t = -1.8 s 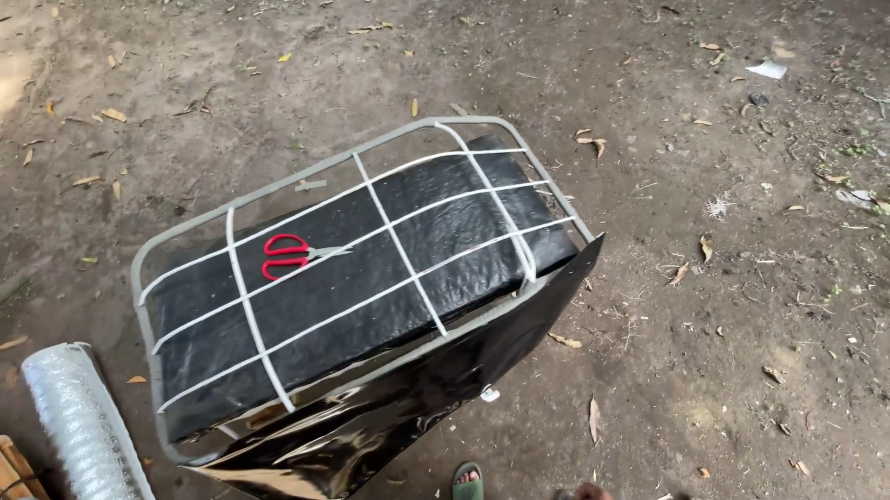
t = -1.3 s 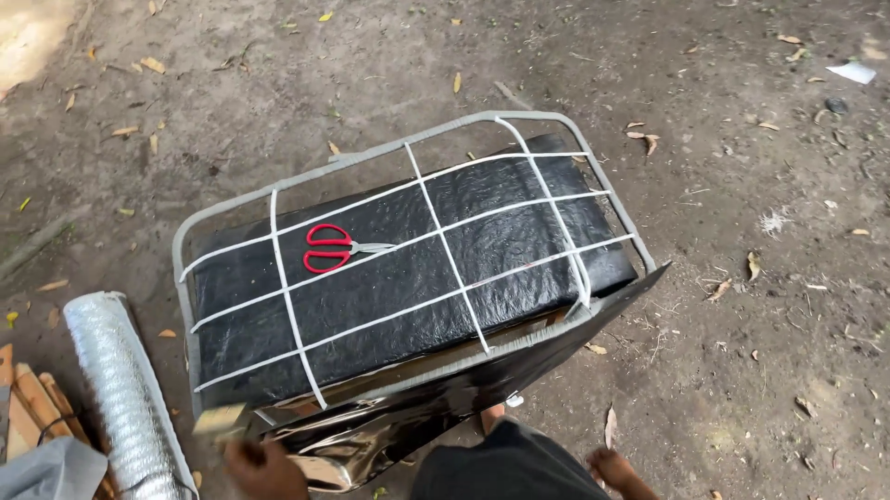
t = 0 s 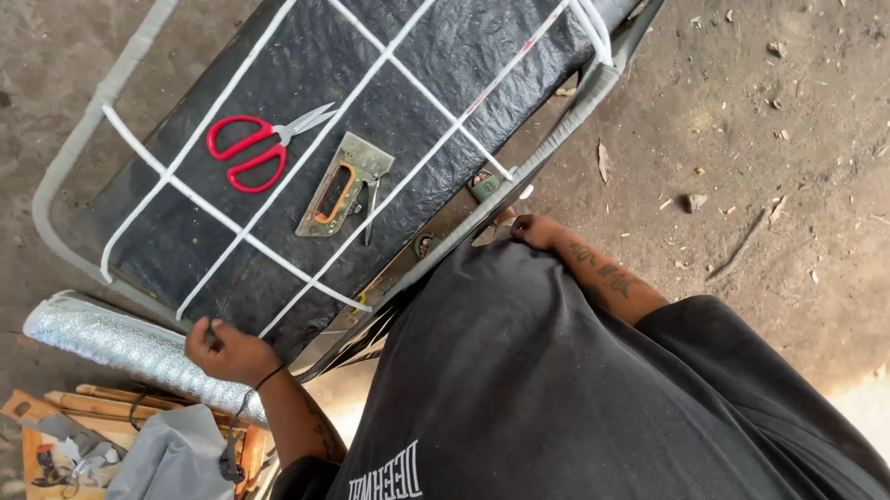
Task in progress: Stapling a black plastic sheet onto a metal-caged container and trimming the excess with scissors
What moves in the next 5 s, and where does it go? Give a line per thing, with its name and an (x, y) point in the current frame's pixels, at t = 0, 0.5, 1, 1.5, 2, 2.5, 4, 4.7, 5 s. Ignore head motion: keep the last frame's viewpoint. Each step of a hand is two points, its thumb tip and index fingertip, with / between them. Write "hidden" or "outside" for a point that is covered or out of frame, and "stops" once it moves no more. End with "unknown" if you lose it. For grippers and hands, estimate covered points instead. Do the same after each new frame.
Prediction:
red-handled scissors: (266, 146) (266, 146) (266, 146) (266, 146) (266, 146) (266, 146) (244, 235) (615, 198) (711, 108)
glossy black plastic sheet: (364, 337) (371, 336) (378, 330) (382, 339) (385, 328) (386, 327) (462, 251) stops
left hand: (217, 323)/(207, 320) (261, 383)/(276, 370) (250, 389)/(270, 388) (259, 377)/(288, 380) (256, 374)/(276, 369) (258, 372)/(260, 376) (246, 215)/(208, 232) (617, 207)/(594, 191) (691, 114)/(662, 109)
right hand: (509, 231)/(510, 231) (661, 37)/(648, 35) (644, 2)/outside (646, 7)/outside outside/(671, 1) (674, 41)/(652, 55) (664, 185)/(661, 184) (619, 194)/(598, 165) (696, 124)/(666, 90)

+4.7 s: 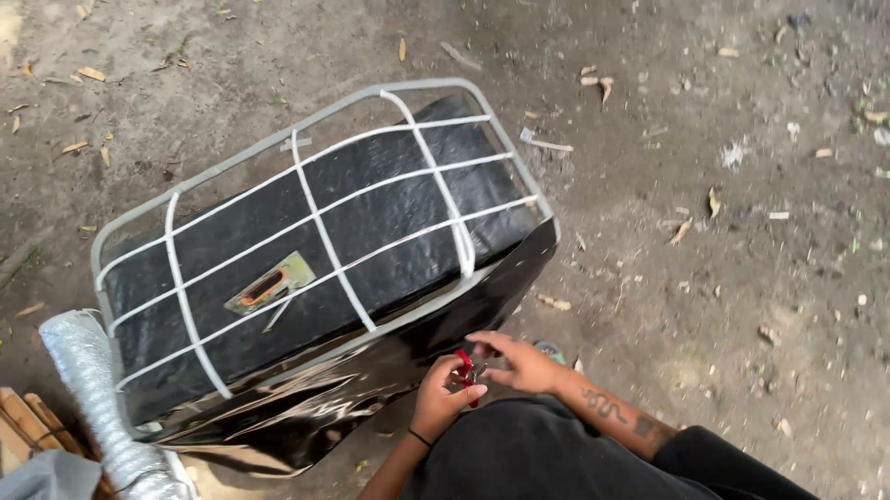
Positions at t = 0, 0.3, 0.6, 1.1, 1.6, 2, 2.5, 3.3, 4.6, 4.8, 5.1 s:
red-handled scissors: (466, 369) (548, 328) (581, 289) (567, 234) (548, 234) (549, 236) (548, 233) (544, 239) (537, 235) (531, 239) (530, 242)
glossy black plastic sheet: (348, 389) (348, 389) (348, 389) (350, 379) (357, 380) (368, 373) (367, 372) (362, 375) (376, 368) stops
left hand: (481, 384)/(470, 364) (563, 327)/(545, 316) (567, 297)/(548, 279) (525, 237)/(515, 225) (533, 235)/(525, 229) (539, 231)/(529, 227) (542, 234)/(533, 233) (536, 239)/(533, 245) (564, 238)/(526, 233) (562, 248)/(529, 239) (559, 251)/(527, 240)
right hand: (485, 373)/(470, 339) (562, 335)/(535, 298) (588, 293)/(574, 260) (583, 247)/(563, 228) (565, 246)/(544, 231) (561, 247)/(542, 234) (559, 244)/(542, 233) (551, 246)/(536, 237) (551, 253)/(544, 242) stops

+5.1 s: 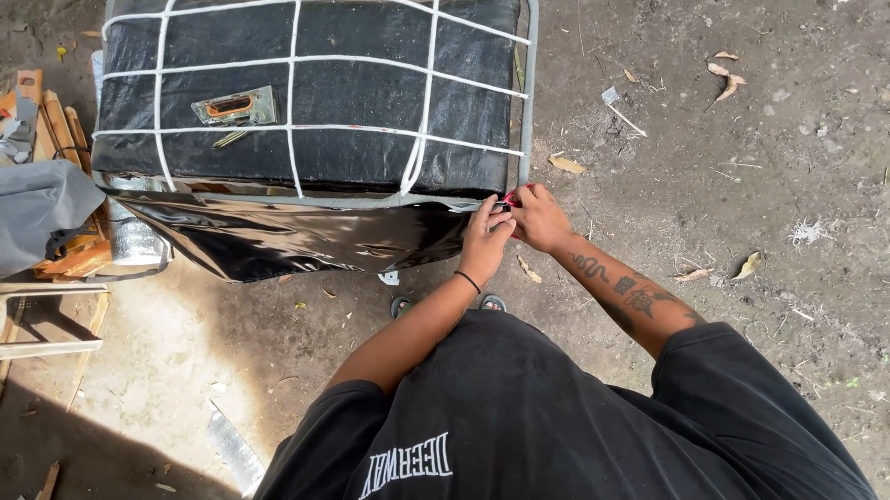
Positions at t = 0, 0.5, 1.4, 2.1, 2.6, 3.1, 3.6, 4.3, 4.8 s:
red-handled scissors: (510, 203) (488, 199) (469, 197) (460, 194) (485, 195) (455, 204) (451, 195) stops
triangular plastic offcut: hidden hidden hidden (490, 210) (348, 314) (330, 332) stops
left hand: (511, 223)/(494, 197) (503, 228)/(496, 200) (499, 234)/(497, 203) (503, 253)/(510, 239) (354, 309)/(348, 305) (314, 360)/(306, 353) (285, 380)/(282, 376) (313, 389)/(312, 387) (331, 371)/(331, 368)
right hand: (511, 223)/(514, 216) (490, 223)/(496, 215) (471, 212)/(476, 196) (467, 202)/(456, 183) (488, 210)/(472, 184) (456, 208)/(439, 196) (457, 198)/(433, 186) (454, 196)/(431, 184) (461, 206)/(442, 184)

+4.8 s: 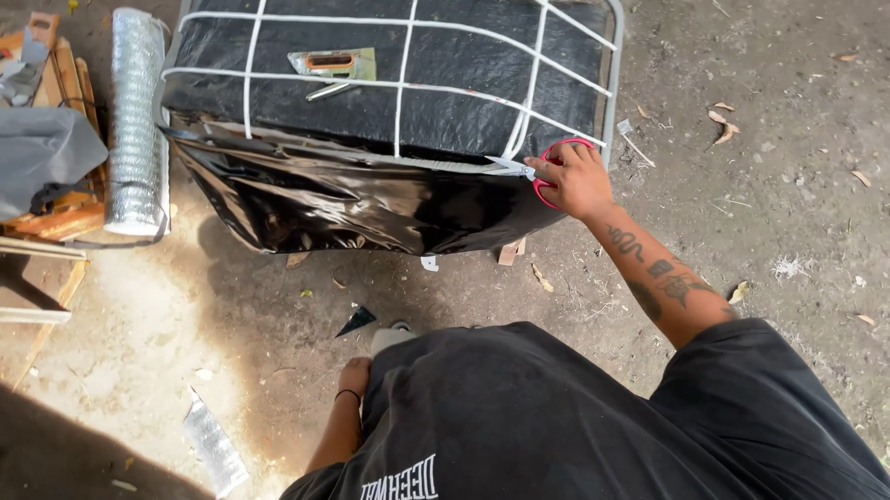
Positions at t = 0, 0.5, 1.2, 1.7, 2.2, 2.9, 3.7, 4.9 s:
red-handled scissors: (540, 171) (526, 176) (474, 175) (470, 174) (468, 175) (453, 176) (486, 170) (440, 172)
glossy black plastic sheet: (369, 203) (369, 203) (369, 203) (369, 203) (369, 203) (369, 203) (343, 203) (345, 201)
left hand: (370, 348)/(365, 347) (339, 318)/(335, 319) (350, 315)/(352, 324) (339, 321)/(338, 326) (342, 316)/(340, 319) (369, 210)/(370, 209) (417, 164)/(414, 170) (412, 161)/(417, 167)
right hand: (541, 185)/(530, 161) (530, 193)/(516, 168) (477, 188)/(461, 165) (474, 188)/(460, 167) (473, 189)/(457, 167) (455, 190)/(443, 168) (490, 185)/(478, 161) (442, 186)/(434, 165)

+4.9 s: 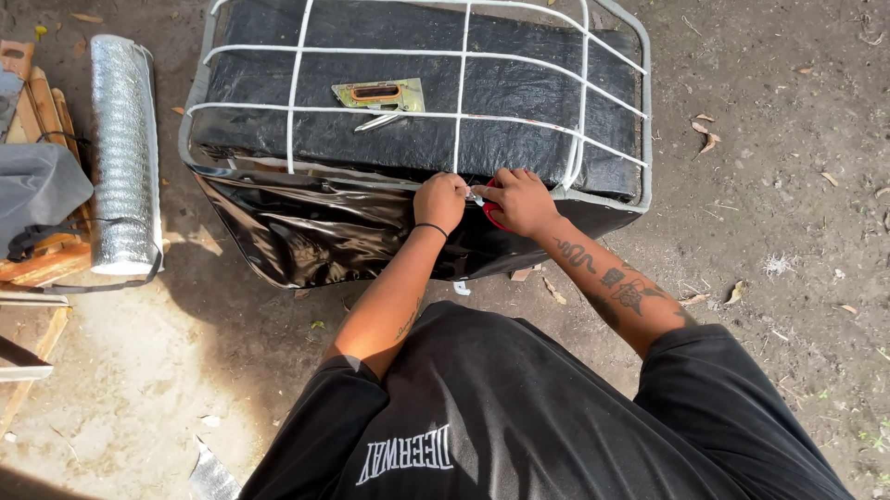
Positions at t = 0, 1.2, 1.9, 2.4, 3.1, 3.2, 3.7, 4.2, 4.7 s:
red-handled scissors: (488, 199) (513, 188) (463, 202) (450, 203) (422, 193) (421, 191) (407, 188) (382, 186) (426, 183)
glossy black plastic sheet: (382, 231) (355, 245) (350, 236) (336, 230) (337, 205) (332, 202) (310, 192) (279, 175) (310, 179)
left hand: (463, 189)/(466, 194) (434, 204)/(426, 189) (424, 187)/(425, 190) (420, 191)/(422, 191) (409, 194)/(410, 194) (409, 194)/(410, 194) (407, 193)/(408, 195) (401, 196)/(402, 199) (259, 190)/(254, 196)
right hand: (491, 212)/(480, 192) (515, 208)/(502, 174) (470, 216)/(456, 191) (453, 211)/(440, 187) (423, 211)/(424, 197) (422, 211)/(425, 197) (406, 206)/(409, 197) (388, 206)/(386, 189) (427, 199)/(421, 172)

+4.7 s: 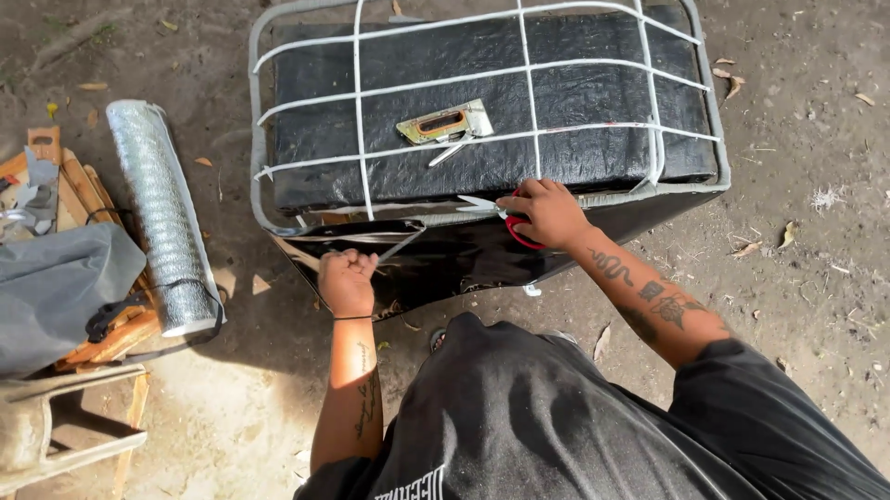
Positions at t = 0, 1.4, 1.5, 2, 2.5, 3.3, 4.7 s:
red-handled scissors: (509, 214) (443, 230) (442, 228) (445, 225) (477, 212) (440, 224) (398, 234)
glossy black plastic sheet: (452, 257) (398, 273) (397, 272) (438, 270) (452, 264) stops
left hand: (352, 255)/(350, 262) (452, 249)/(460, 251) (451, 250)/(460, 252) (409, 246)/(417, 243) (411, 233)/(406, 222) (399, 213)/(391, 207) (422, 262)/(411, 239)
right hand: (514, 229)/(502, 204) (452, 240)/(438, 222) (451, 239)/(436, 222) (456, 235)/(440, 217) (486, 225)/(471, 198) (448, 235)/(433, 214) (407, 249)/(393, 228)

